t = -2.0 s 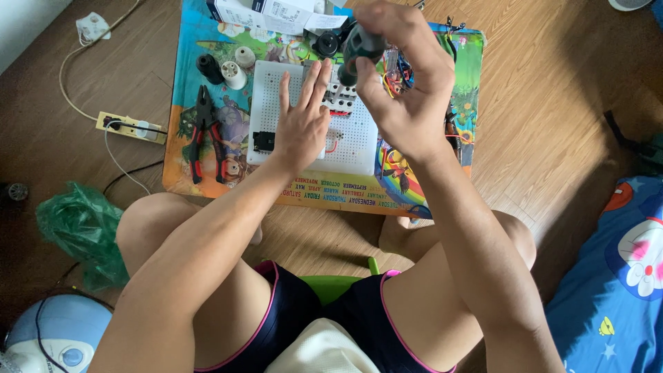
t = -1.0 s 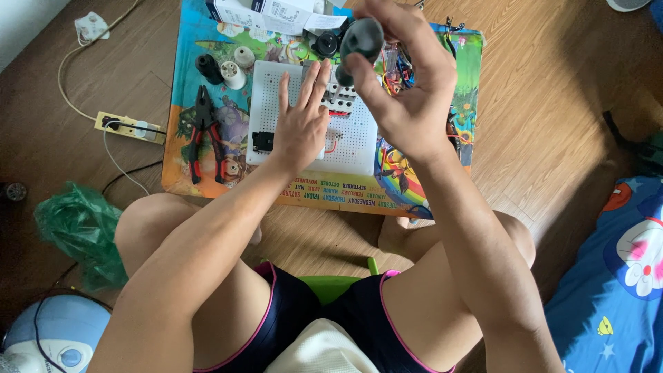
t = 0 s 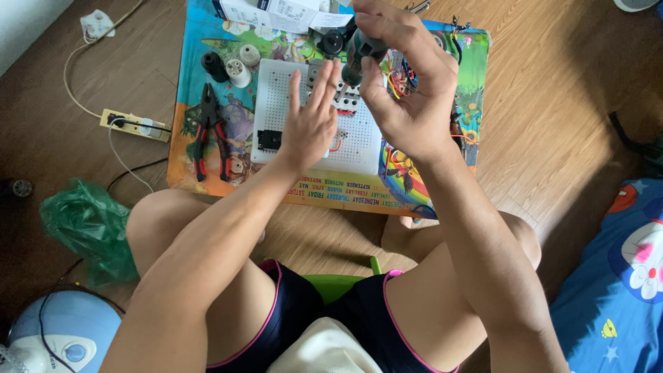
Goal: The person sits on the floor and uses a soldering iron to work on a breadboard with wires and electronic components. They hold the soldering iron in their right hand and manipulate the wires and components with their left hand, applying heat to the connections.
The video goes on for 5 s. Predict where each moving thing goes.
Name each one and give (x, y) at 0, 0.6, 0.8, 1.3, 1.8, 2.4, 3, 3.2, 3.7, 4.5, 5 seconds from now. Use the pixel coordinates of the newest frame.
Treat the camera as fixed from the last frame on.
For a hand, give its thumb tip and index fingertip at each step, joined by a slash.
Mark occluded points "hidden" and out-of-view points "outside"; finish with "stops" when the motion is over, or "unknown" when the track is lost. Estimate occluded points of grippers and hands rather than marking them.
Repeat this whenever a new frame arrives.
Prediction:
green and black screwdriver: (360, 56) (352, 60) (358, 57) (355, 56) (394, 31) (383, 104) (380, 99) (378, 94) (364, 91) (420, 41) (419, 52)
thin red wire: (339, 141) hidden hidden hidden hidden (352, 118) (349, 113) (348, 108) (343, 102) (339, 113) (339, 113)
left hand: (331, 104)/(331, 94) (335, 99)/(333, 89) (334, 104)/(329, 116) (339, 109)/(336, 122) (344, 120)/(330, 134) (354, 118)/(344, 117) (357, 116)/(338, 112) (355, 110)/(338, 109) (349, 99)/(337, 108) (335, 121)/(331, 133) (335, 109)/(329, 121)
right hand: (369, 55)/(358, 27) (347, 62)/(351, 36) (342, 60)/(355, 29) (341, 60)/(353, 29) (398, 24)/outside (370, 118)/(359, 110) (352, 115)/(362, 102) (355, 109)/(361, 94) (354, 95)/(358, 77) (430, 20)/outside (415, 35)/(448, 25)

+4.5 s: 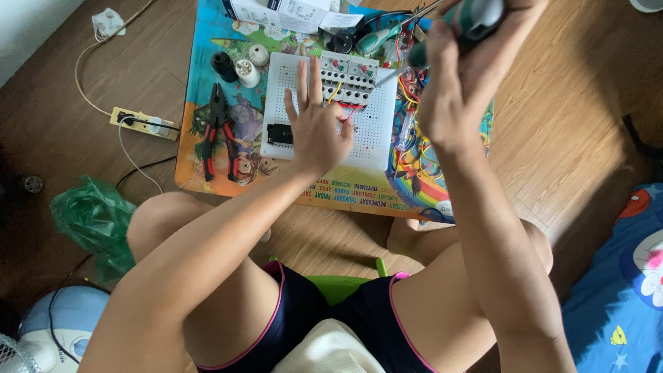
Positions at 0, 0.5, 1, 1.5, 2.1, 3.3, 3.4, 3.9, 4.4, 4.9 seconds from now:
green and black screwdriver: (435, 44) (434, 56) (393, 66) (384, 59) (374, 60) (379, 56) (378, 58) (369, 58) (378, 52) (377, 58)
left hand: (343, 122)/(339, 134) (343, 109)/(337, 122) (341, 118)/(333, 132) (338, 121)/(331, 133) (360, 118)/(351, 125) (338, 120)/(332, 133) (338, 123)/(331, 134) (345, 118)/(336, 132) (335, 120)/(331, 130) (333, 118)/(329, 125)
right hand: (446, 22)/outside (431, 38)/(466, 28) (374, 56)/(400, 48) (376, 45)/(402, 5) (344, 62)/(372, 24) (368, 39)/(400, 17) (364, 43)/(401, 21) (366, 68)/(371, 28) (377, 45)/(398, 6) (376, 57)/(383, 26)

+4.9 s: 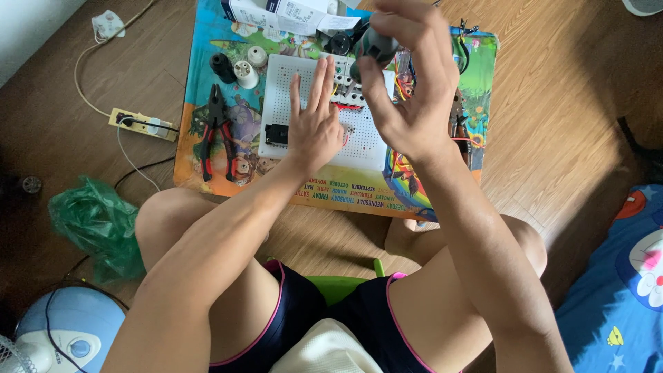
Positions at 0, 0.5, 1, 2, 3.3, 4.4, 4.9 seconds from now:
green and black screwdriver: (370, 56) (371, 55) (368, 52) (361, 53) (347, 55) (363, 60) (351, 63)
left hand: (330, 118)/(326, 125) (331, 116)/(327, 127) (338, 115)/(332, 124) (341, 110)/(332, 116) (344, 109)/(333, 108) (342, 109)/(331, 114) (342, 109)/(332, 104)
right hand: (368, 55)/(375, 25) (352, 40)/(374, 30) (360, 47)/(378, 22) (365, 56)/(360, 15) (360, 62)/(354, 24) (381, 57)/(377, 28) (341, 59)/(368, 29)

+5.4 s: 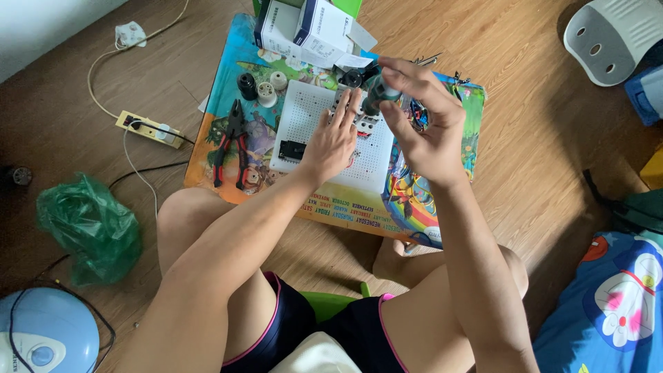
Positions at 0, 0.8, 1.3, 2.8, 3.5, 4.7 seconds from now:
green and black screwdriver: (378, 93) (380, 94) (388, 88) (388, 87) stops
left hand: (354, 133)/(343, 132) (355, 131)/(344, 129) (355, 130)/(345, 126) (357, 130)/(352, 116) (355, 132)/(345, 133) (356, 131)/(347, 125)
right hand: (382, 102)/(382, 78) (388, 105)/(385, 76) (387, 89)/(405, 61) (378, 75)/(411, 54) (386, 80)/(407, 60) (380, 73)/(398, 52)

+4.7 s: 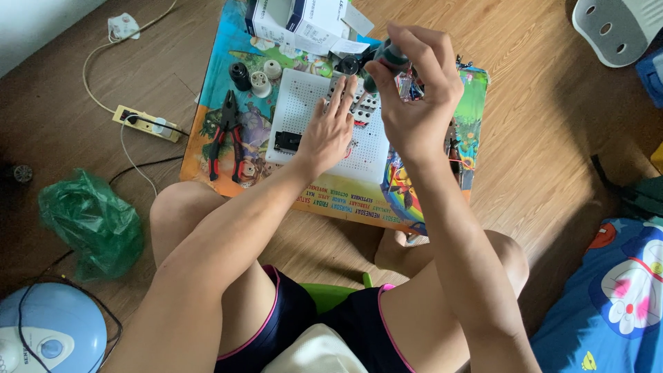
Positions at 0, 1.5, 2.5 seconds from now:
right hand: (371, 57)/(388, 33) (358, 71)/(384, 32) (357, 57)/(393, 38)

